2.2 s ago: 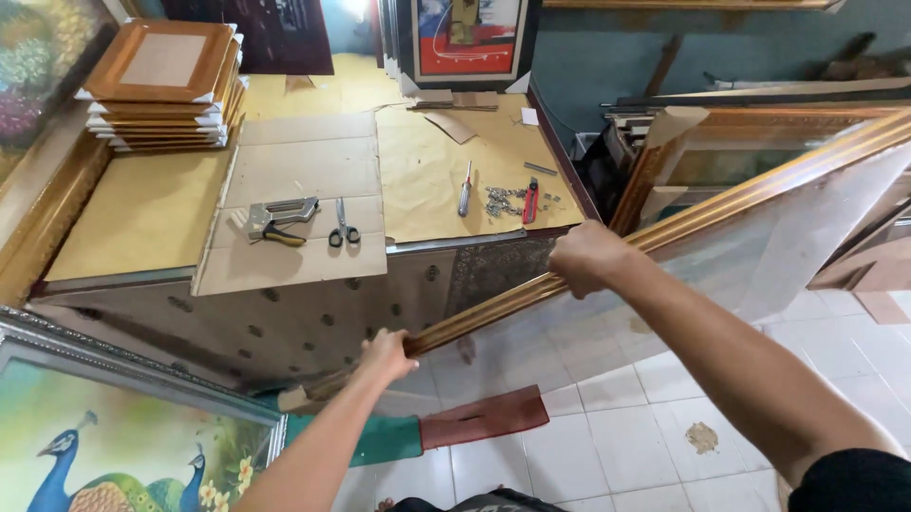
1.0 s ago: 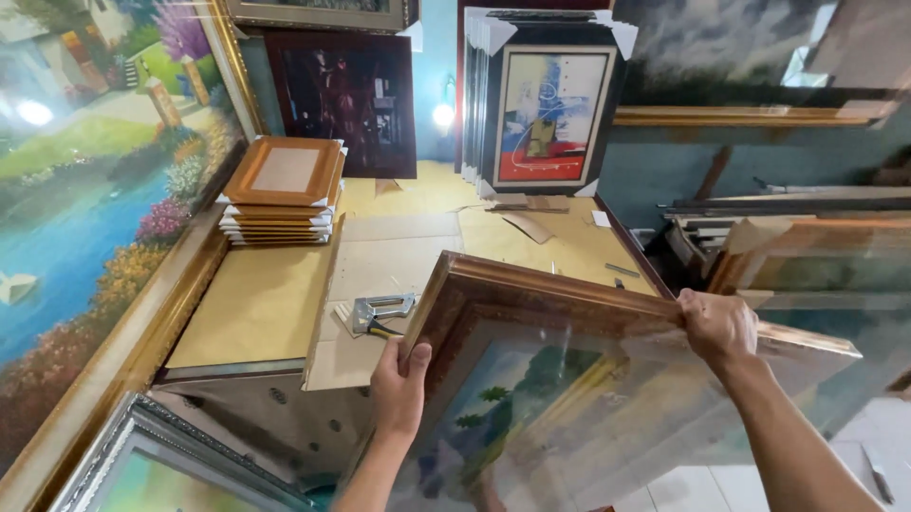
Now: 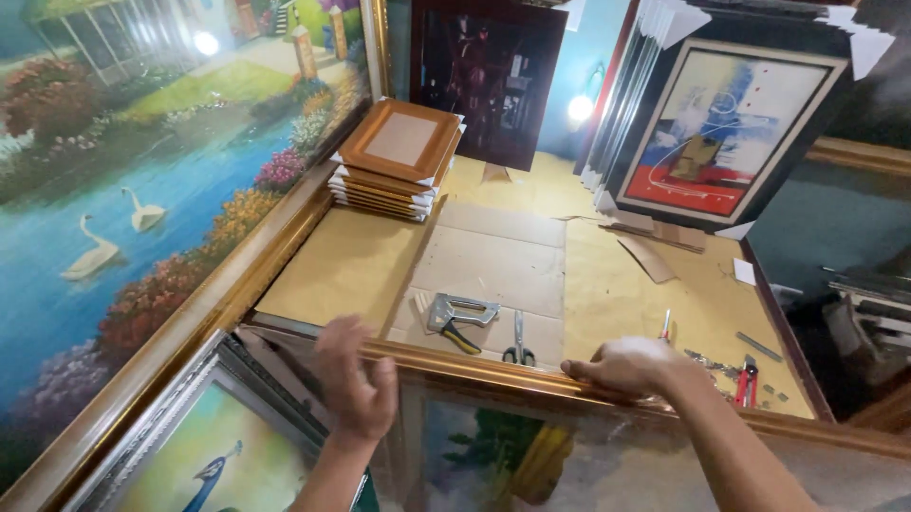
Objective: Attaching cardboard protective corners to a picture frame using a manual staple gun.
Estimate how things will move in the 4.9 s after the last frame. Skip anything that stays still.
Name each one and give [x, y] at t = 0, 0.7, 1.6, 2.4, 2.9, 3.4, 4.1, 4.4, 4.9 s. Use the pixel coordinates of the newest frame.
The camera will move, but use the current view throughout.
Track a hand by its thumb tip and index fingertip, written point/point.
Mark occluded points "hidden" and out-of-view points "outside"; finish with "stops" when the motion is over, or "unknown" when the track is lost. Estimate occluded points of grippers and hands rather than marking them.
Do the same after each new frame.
large gold-framed painting: [598, 448] [480, 448] [439, 425] outside outside outside outside outside outside
metal staple gun: [461, 317] [441, 320] [532, 298] stops
cardboard corner piece: [420, 309] [420, 309] [420, 309] [371, 380] [388, 399] [380, 408] [376, 397] [364, 393] [376, 387]
left hand: [382, 357]/[369, 329] [382, 357]/[368, 358] [339, 335]/[364, 340] [235, 357]/[330, 358] [328, 430]/[325, 378] [306, 456]/[310, 397] [312, 441]/[316, 393] [315, 436]/[319, 386] [326, 441]/[328, 378]
right hand: [558, 364]/[580, 387] [448, 351]/[451, 312] [434, 332]/[427, 286] [386, 360]/[400, 337] [375, 411]/[380, 391] [380, 431]/[383, 426] [349, 430]/[354, 422] [328, 445]/[308, 402] [332, 426]/[355, 384]

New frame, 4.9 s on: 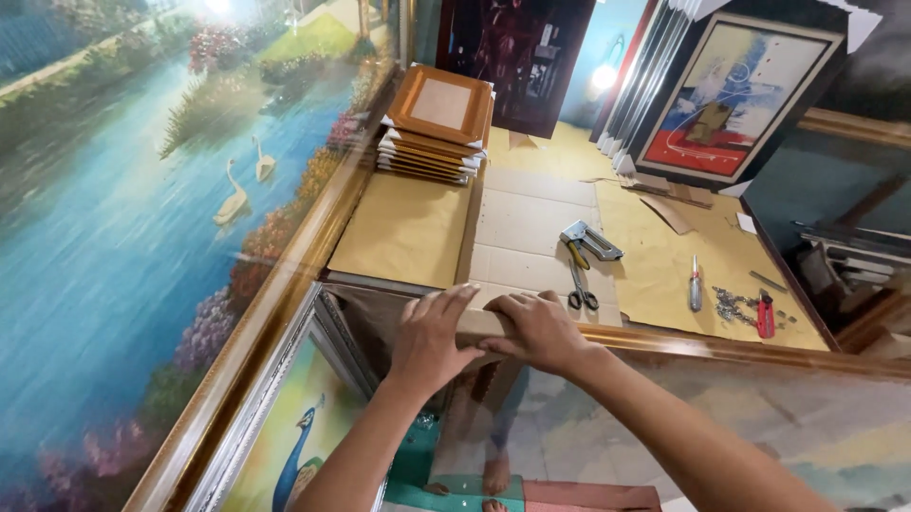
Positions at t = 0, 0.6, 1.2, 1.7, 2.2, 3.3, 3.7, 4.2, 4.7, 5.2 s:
large gold-framed painting: [683, 427] [690, 368] [632, 340] [608, 403] [601, 494] [602, 490] [590, 406] [596, 352] [637, 385] [648, 405]
metal staple gun: [588, 243] [576, 245] [573, 221] [506, 359] [516, 434] [499, 412] [492, 266] [512, 247] stops
cardboard corner piece: [480, 321] [499, 327] [494, 345] [497, 412] [487, 499] [484, 483] [493, 405] [493, 336] [465, 342] [448, 338]
left hand: [478, 356]/[477, 301] [489, 337]/[498, 297] [491, 350]/[494, 308] [494, 413]/[495, 374] [473, 495]/[481, 459] [479, 493]/[472, 452] [480, 409]/[491, 372] [486, 343]/[494, 305] [456, 345]/[436, 347] [434, 344]/[436, 341]
right hand: [481, 344]/[492, 309] [562, 242]/[576, 233] [563, 220]/[578, 231] [516, 329]/[501, 348] [505, 424]/[516, 433] [487, 401]/[505, 404] [513, 279]/[514, 271] [460, 276]/[467, 284] [441, 299]/[458, 318] [427, 328]/[456, 327]

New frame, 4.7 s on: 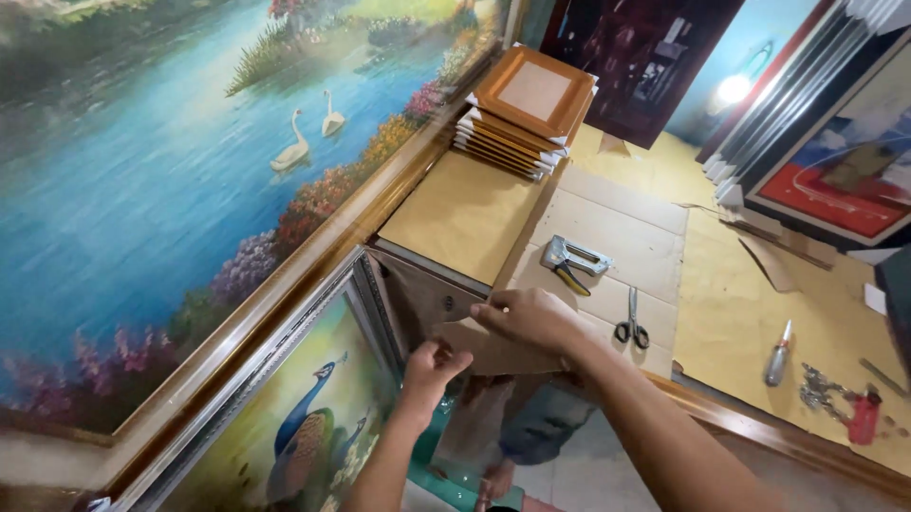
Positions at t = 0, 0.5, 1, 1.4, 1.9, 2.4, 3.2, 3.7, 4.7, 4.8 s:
large gold-framed painting: [669, 462] [677, 488] outside outside outside outside [604, 487] [574, 508] outside outside
metal staple gun: [574, 262] [574, 262] [574, 262] [574, 262] [574, 262] [574, 262] [566, 240] [504, 414] outside outside
cardboard corner piece: [491, 350] [470, 341] [475, 353] [465, 373] [474, 375] [476, 379] [490, 438] [466, 481] outside outside
left hand: [478, 351]/[459, 347] [460, 341]/[464, 338] [462, 345]/[473, 350] [460, 394]/[465, 357] [464, 367]/[462, 353] [448, 393]/[473, 373] [429, 412]/[466, 409] [399, 448]/[437, 437] outside outside
right hand: [472, 301]/[488, 324] [447, 328]/[482, 333] [453, 354]/[480, 337] [447, 348]/[481, 305] [466, 396]/[452, 353] [477, 397]/[478, 367] [569, 248]/[575, 258] [501, 368]/[512, 413] [457, 504]/outside [463, 510]/outside

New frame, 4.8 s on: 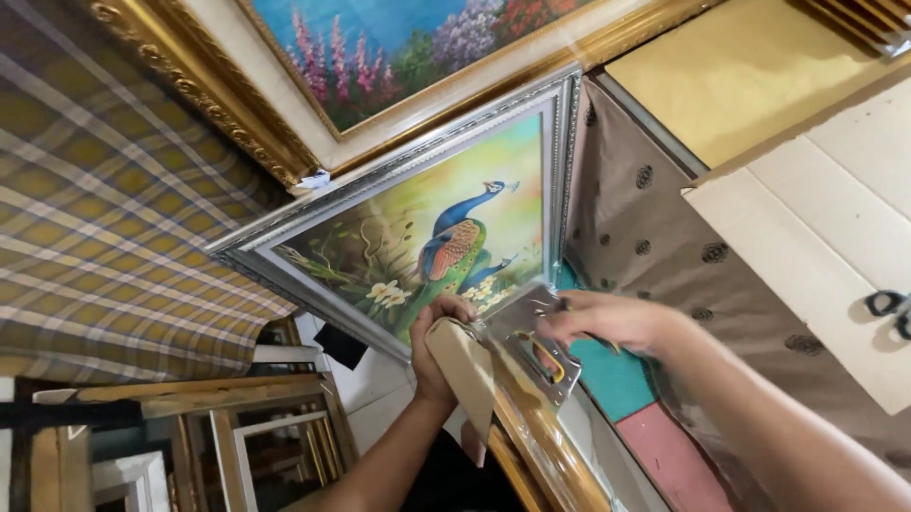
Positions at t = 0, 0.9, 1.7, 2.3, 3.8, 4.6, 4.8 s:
large gold-framed painting: [552, 455] [506, 467] [679, 418] [790, 384] outside stops
metal staple gun: [534, 341] [460, 356] [719, 184] outside outside stops
cardboard corner piece: [461, 370] [407, 407] [587, 301] [710, 221] [702, 211] stops
left hand: [424, 307]/[460, 320] [374, 346]/[391, 338] [547, 228]/[588, 254] [687, 145]/[701, 169] outside outside outside
right hand: [527, 316]/[547, 336] [434, 322]/[470, 367] [692, 208]/[714, 200] [885, 216]/outside outside outside outside

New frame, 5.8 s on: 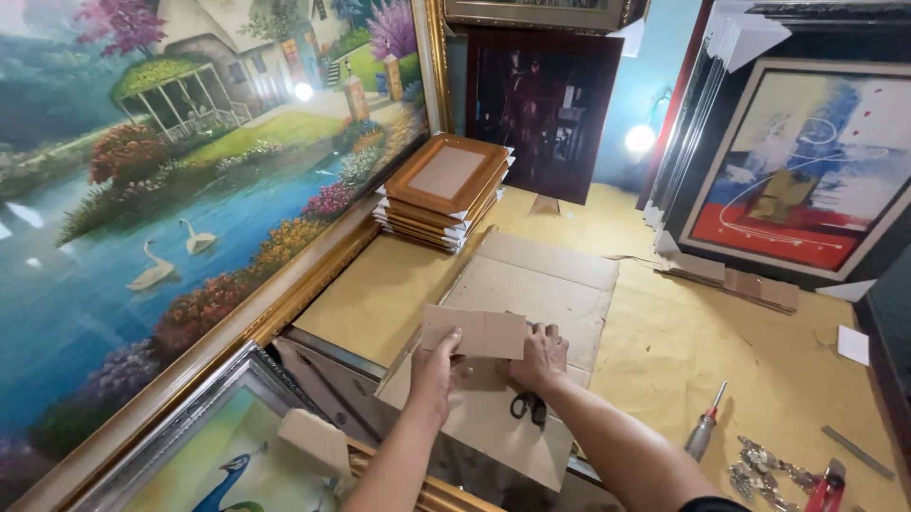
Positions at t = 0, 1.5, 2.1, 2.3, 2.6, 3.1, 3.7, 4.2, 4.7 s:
large gold-framed painting: [427, 498] [427, 498] [427, 498] [427, 498] [427, 498] [427, 498] outside outside hidden
metal staple gun: [524, 367] [668, 373] [668, 373] [668, 373] [668, 373] [668, 373] [668, 373] [658, 355] [686, 351]
cardboard corner piece: [474, 331] outside outside outside outside outside outside hidden hidden
left hand: [461, 327]/[455, 336] outside outside outside outside outside outside outside unknown
right hand: [502, 363]/[525, 332] outside outside outside outside outside outside [644, 387]/[666, 387] [691, 359]/[704, 378]

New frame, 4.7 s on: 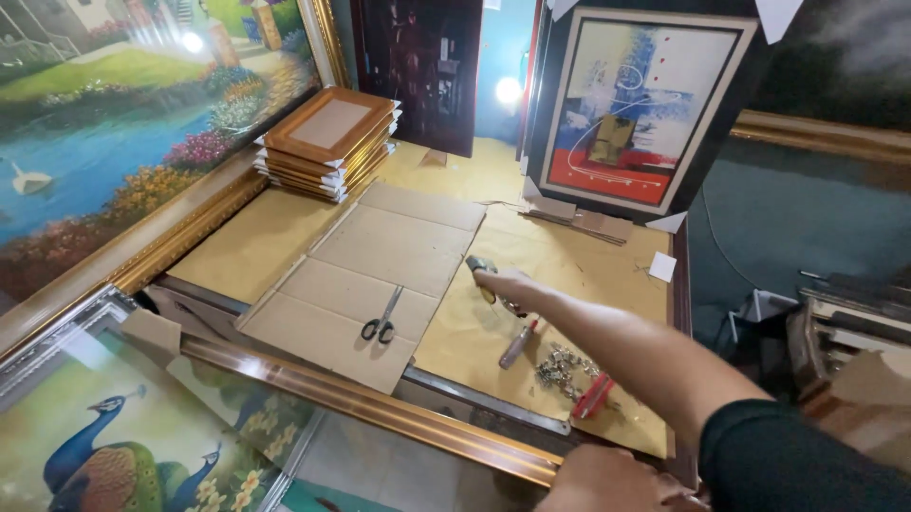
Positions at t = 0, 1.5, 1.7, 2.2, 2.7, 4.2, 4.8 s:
metal staple gun: [488, 279] outside outside outside outside [529, 369] [526, 364]
right hand: [478, 282]/[491, 298] outside outside outside outside [521, 416]/[533, 357] [579, 357]/[575, 366]

